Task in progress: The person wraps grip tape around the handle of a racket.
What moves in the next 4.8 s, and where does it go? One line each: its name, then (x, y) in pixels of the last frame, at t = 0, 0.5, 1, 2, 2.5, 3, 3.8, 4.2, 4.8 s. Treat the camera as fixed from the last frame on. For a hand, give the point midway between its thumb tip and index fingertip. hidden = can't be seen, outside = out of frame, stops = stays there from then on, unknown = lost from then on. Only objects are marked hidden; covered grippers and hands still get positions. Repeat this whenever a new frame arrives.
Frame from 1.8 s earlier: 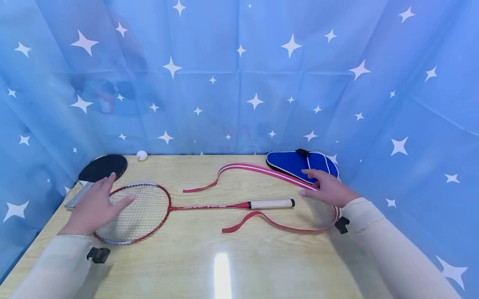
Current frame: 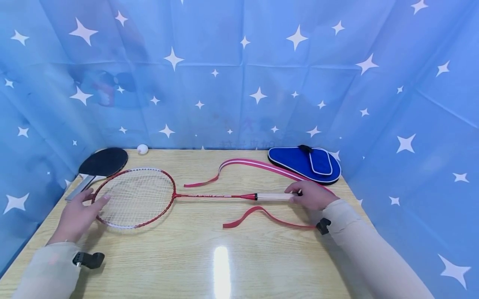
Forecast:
red badminton racket: (196, 196) (195, 190) (194, 186) (183, 180) (179, 177) (176, 172) (168, 170) (162, 169) (155, 163)
left hand: (101, 192) (100, 184) (94, 180) (92, 172) (94, 170) (116, 179) (181, 176) (182, 178) (186, 179)
right hand: (293, 198) (293, 197) (291, 196) (280, 208) (272, 208) (265, 207) (257, 207) (251, 212) (234, 214)

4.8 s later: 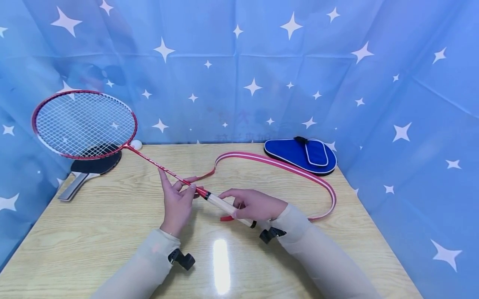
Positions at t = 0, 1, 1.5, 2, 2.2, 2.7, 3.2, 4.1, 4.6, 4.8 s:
red badminton racket: (148, 159) (149, 162) (148, 160) (150, 159) (150, 158) (152, 158) (155, 157) (158, 154) stops
left hand: (181, 175) (181, 177) (182, 177) (183, 177) (184, 177) (184, 177) (187, 178) (191, 178) stops
right hand: (230, 208) (235, 207) (236, 208) (232, 188) (224, 185) (214, 188) (210, 194) stops

